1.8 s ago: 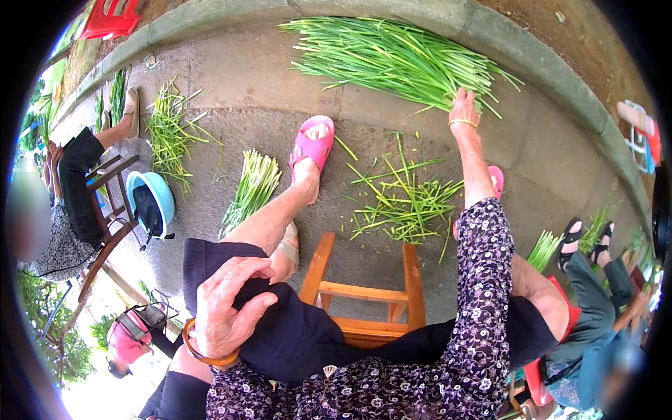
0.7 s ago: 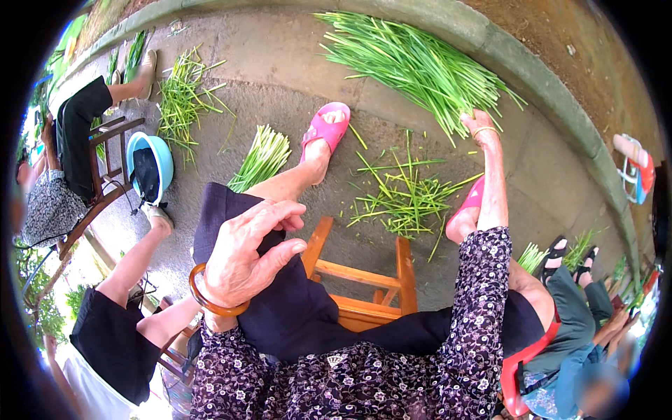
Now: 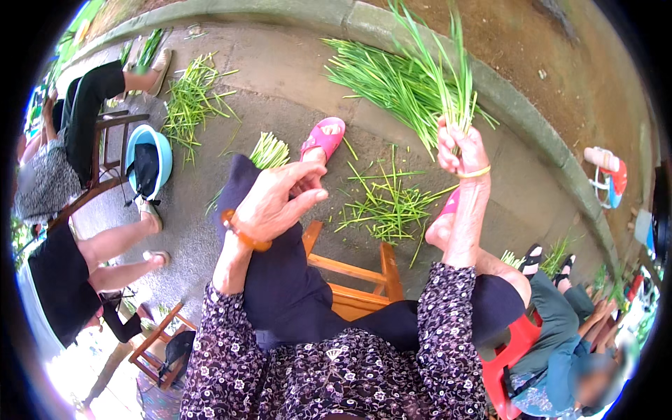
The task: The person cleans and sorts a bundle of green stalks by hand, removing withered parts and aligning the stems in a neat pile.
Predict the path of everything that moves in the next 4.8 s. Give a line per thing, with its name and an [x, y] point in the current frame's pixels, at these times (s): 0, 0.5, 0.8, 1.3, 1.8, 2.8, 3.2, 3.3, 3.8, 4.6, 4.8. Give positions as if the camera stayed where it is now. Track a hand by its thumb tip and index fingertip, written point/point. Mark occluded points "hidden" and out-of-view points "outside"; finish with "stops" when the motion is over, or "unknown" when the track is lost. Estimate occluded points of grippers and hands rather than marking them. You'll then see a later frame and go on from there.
bunch of green stalks: [452, 92] [375, 146] [257, 277] [241, 282] [236, 278] [224, 269] [237, 285] [231, 278] [234, 297] [262, 319] [237, 305]
left hand: [320, 195]/[323, 172] [272, 224]/[333, 197] [212, 287]/[297, 255] [238, 260]/[257, 252] [246, 253]/[267, 250] [202, 250]/[219, 238] [228, 281]/[242, 259] [213, 269]/[223, 245] [211, 287]/[220, 269] [252, 317]/[269, 297] [229, 300]/[239, 281]
right hand: [455, 122]/[441, 122] [407, 248]/[378, 248] [321, 325]/[307, 325] [308, 334]/[301, 324] [326, 331]/[305, 337] [434, 267]/[381, 254] [458, 316]/[424, 280] [446, 339]/[432, 318] [357, 349]/[360, 324] [462, 365]/[436, 297] [421, 361]/[408, 342]

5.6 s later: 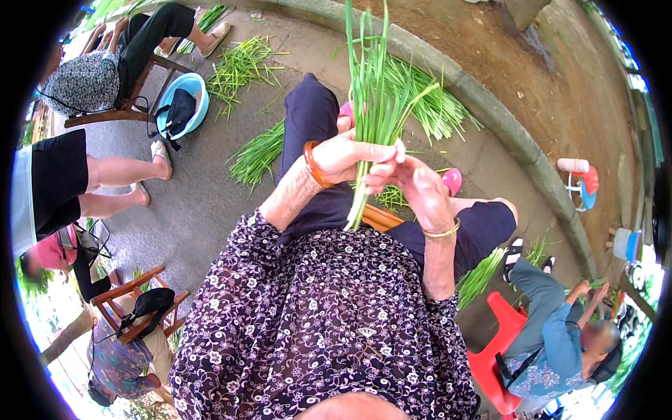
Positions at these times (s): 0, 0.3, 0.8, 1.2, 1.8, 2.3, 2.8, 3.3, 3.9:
bunch of green stalks: [374, 121] [373, 144] [406, 164] [382, 165] [351, 149] [346, 155] [347, 152] [345, 155] [361, 152]
left hand: [394, 148]/[401, 160] [384, 187]/[384, 198] [379, 217]/[382, 221] [362, 196]/[368, 200] [341, 175]/[353, 176] [348, 180]/[357, 173] [349, 176]/[356, 179] [348, 174]/[362, 176] [360, 184]/[364, 192]
right hand: [421, 169]/[389, 158] [408, 159]/[369, 146] [400, 145]/[386, 150] [414, 140]/[385, 133] [392, 173]/[373, 167] [389, 175]/[375, 174] [385, 173]/[375, 170] [390, 170]/[383, 167] [374, 178]/[379, 164]

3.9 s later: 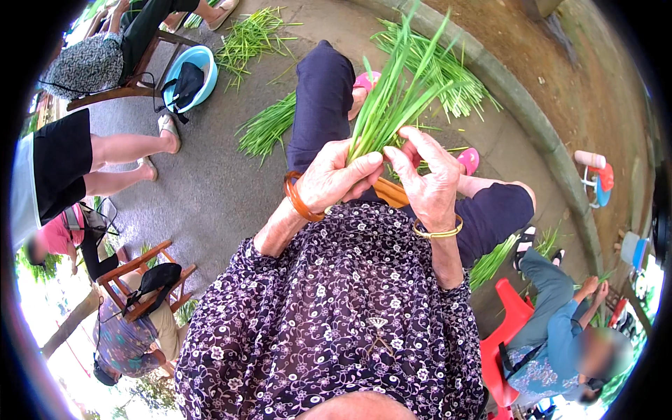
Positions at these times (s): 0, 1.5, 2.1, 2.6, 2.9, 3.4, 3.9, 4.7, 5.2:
bunch of green stalks: [380, 121] [345, 100] [350, 103] [353, 107] [364, 116] [369, 118] [370, 117] [361, 114] [343, 101]
left hand: [378, 156]/[382, 165] [354, 113]/[368, 106] [357, 118]/[366, 128] [370, 129]/[374, 127] [380, 137]/[381, 136] [386, 139]/[391, 136] [382, 135]/[389, 133] [379, 128]/[385, 121] [360, 113]/[370, 108]
right hand: [393, 150]/[400, 135] [468, 143]/[467, 134] [423, 144]/[424, 122] [405, 142]/[404, 122] [395, 147]/[394, 130] [397, 137]/[393, 131] [410, 133]/[402, 129] [383, 163]/[380, 160] [397, 165]/[394, 164]

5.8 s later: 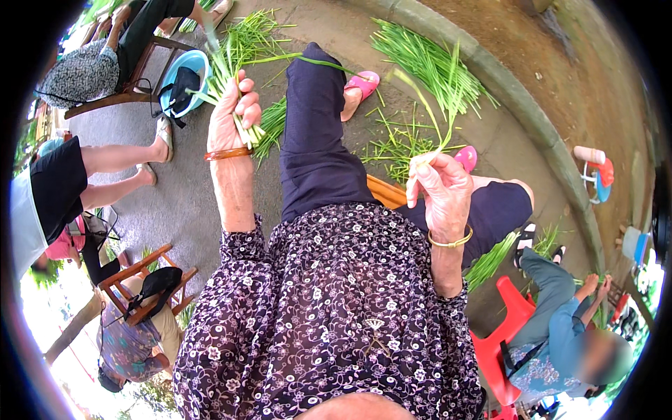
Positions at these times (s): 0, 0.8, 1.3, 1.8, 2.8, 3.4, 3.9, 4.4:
bunch of green stalks: [229, 89] [359, 112] [321, 95] [289, 101] [287, 112] [308, 114] [328, 127] [335, 128]
left hand: [227, 80]/[246, 71] [386, 148]/[385, 137] [338, 133]/[339, 129] [309, 136]/[311, 131] [311, 136]/[315, 130] [331, 149]/[335, 141] [351, 168]/[353, 159] [354, 176]/[357, 167]
right hand: [419, 168]/[417, 160] [364, 178]/[372, 173] [440, 145]/[426, 126] [482, 123]/[470, 111] [504, 125]/[503, 130] [405, 163]/[400, 158] [380, 173]/[370, 163] [401, 164]/[392, 157]

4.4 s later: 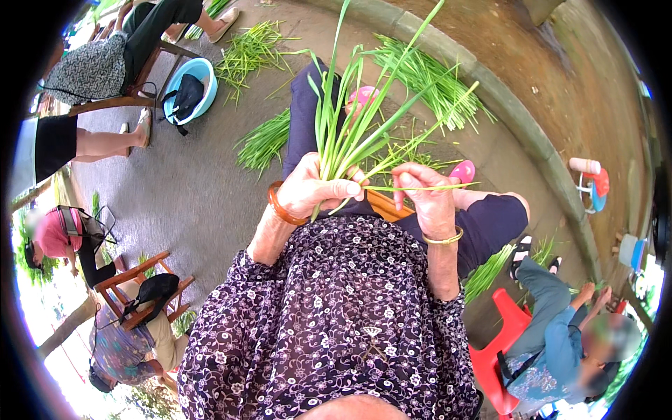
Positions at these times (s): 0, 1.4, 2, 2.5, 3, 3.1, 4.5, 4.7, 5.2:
bunch of green stalks: [341, 142] [333, 143] [349, 153] [342, 141] [336, 130] [335, 129] [361, 152] [369, 153] [406, 161]
left hand: [358, 188]/[361, 179] [330, 193]/[343, 192] [357, 197]/[364, 189] [362, 184]/[362, 173] [358, 159]/[361, 160] [354, 151]/[359, 152] [360, 185]/[365, 191] [364, 193]/[363, 201] [378, 213]/[376, 213]
right hand: [402, 178]/[394, 171] [384, 183]/[377, 166] [376, 187]/[374, 170] [379, 184]/[374, 169] [377, 176]/[380, 167] [381, 173]/[384, 165] [372, 220]/[365, 189] [387, 217]/[361, 169] [391, 183]/[374, 155]

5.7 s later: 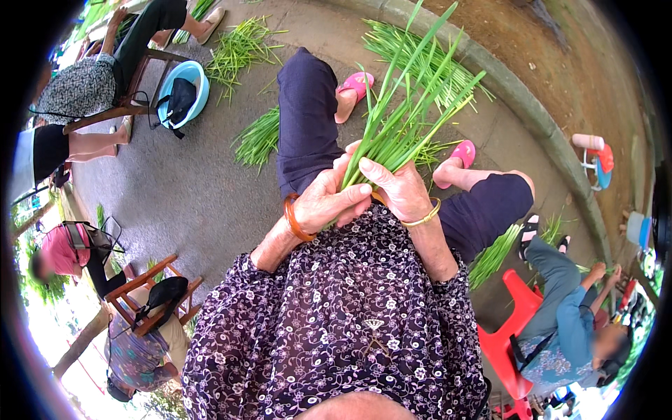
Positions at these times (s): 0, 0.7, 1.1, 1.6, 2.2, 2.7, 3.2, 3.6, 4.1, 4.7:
bunch of green stalks: [391, 142] [359, 135] [341, 91] [326, 104] [326, 104] [327, 98] [328, 104] [316, 101] [323, 132] [320, 134]
left hand: [368, 184]/[373, 193] [329, 166]/[339, 174] [335, 110]/[350, 124] [319, 127]/[327, 140] [311, 120]/[317, 138] [302, 119]/[306, 145] [293, 122]/[298, 154] [282, 122]/[284, 149] [298, 167]/[295, 177] [293, 171]/[289, 183]
right hand: [367, 159]/[354, 145] [435, 138]/[417, 102] [470, 123]/[453, 85] [461, 124]/[444, 127] [454, 132]/[439, 128] [444, 111]/[433, 100] [431, 101]/[410, 91] [429, 109]/[417, 102] [446, 120]/[443, 113] [448, 123]/[446, 117]

